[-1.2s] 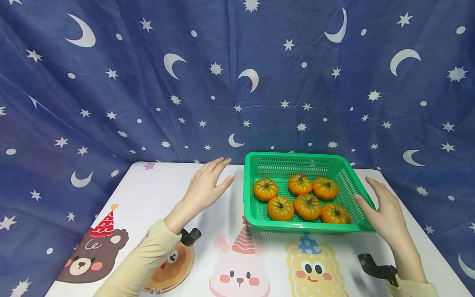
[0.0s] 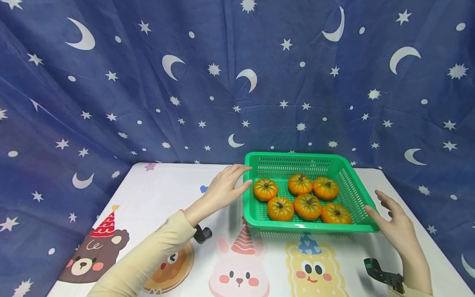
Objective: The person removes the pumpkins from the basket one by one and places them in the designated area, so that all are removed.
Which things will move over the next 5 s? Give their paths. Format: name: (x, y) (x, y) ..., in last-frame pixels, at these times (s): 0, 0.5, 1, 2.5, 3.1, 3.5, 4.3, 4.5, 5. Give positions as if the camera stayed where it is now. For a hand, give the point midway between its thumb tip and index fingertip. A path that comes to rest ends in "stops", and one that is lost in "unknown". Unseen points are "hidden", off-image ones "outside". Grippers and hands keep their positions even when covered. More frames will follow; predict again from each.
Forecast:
left hand: (251, 175) (260, 179) (268, 180) (271, 187) (270, 190) (269, 190) (270, 191) (271, 190) (274, 187)
right hand: (371, 198) (372, 200) (367, 202) (371, 207) stops

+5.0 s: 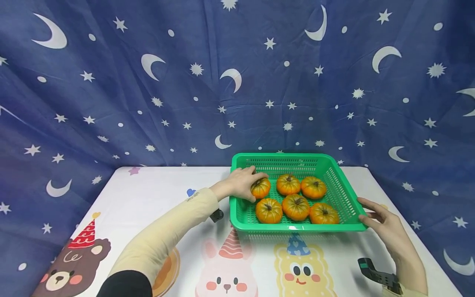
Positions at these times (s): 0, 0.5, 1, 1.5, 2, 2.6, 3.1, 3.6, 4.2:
small orange pumpkin: (260, 187) (259, 184) (258, 180) (246, 174) (233, 169) (218, 171) (214, 178) (216, 186) (215, 187)
left hand: (261, 189) (261, 186) (259, 182) (248, 175) (235, 170) (221, 171) (216, 179) (218, 186) (218, 186)

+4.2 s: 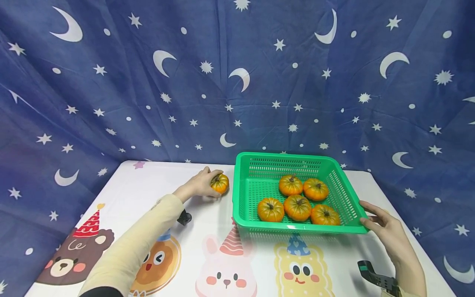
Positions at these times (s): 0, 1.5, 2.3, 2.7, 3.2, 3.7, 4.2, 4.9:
left hand: (221, 184) (212, 176) (234, 174) (252, 181) (267, 193) (273, 203) (273, 209) (273, 210)

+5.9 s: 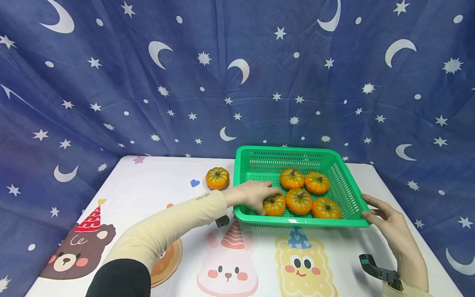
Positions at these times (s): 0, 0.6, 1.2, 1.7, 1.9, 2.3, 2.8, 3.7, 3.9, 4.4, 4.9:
small orange pumpkin: (273, 205) (276, 200) (277, 194) (270, 189) (265, 186) (252, 181) (237, 177) (216, 171) (211, 171) (202, 170) (197, 172)
left hand: (273, 205) (275, 198) (277, 193) (270, 189) (265, 186) (252, 181) (238, 177) (215, 172) (212, 171) (202, 170) (198, 171)

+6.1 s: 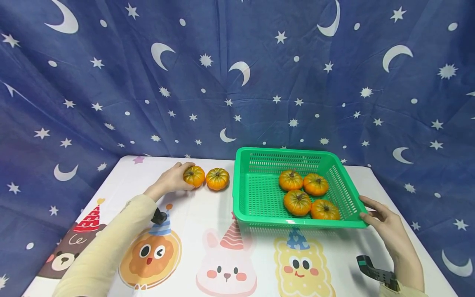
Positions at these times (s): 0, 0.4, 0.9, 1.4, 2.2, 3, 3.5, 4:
left hand: (193, 175) (194, 176) (195, 175) (194, 174) (188, 168) (193, 156) (203, 151) (219, 147)

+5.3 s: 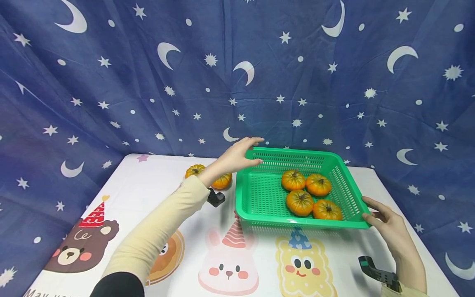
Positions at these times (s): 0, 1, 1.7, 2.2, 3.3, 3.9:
left hand: (263, 150) (291, 161) (305, 168) (304, 176) (303, 194) (300, 200)

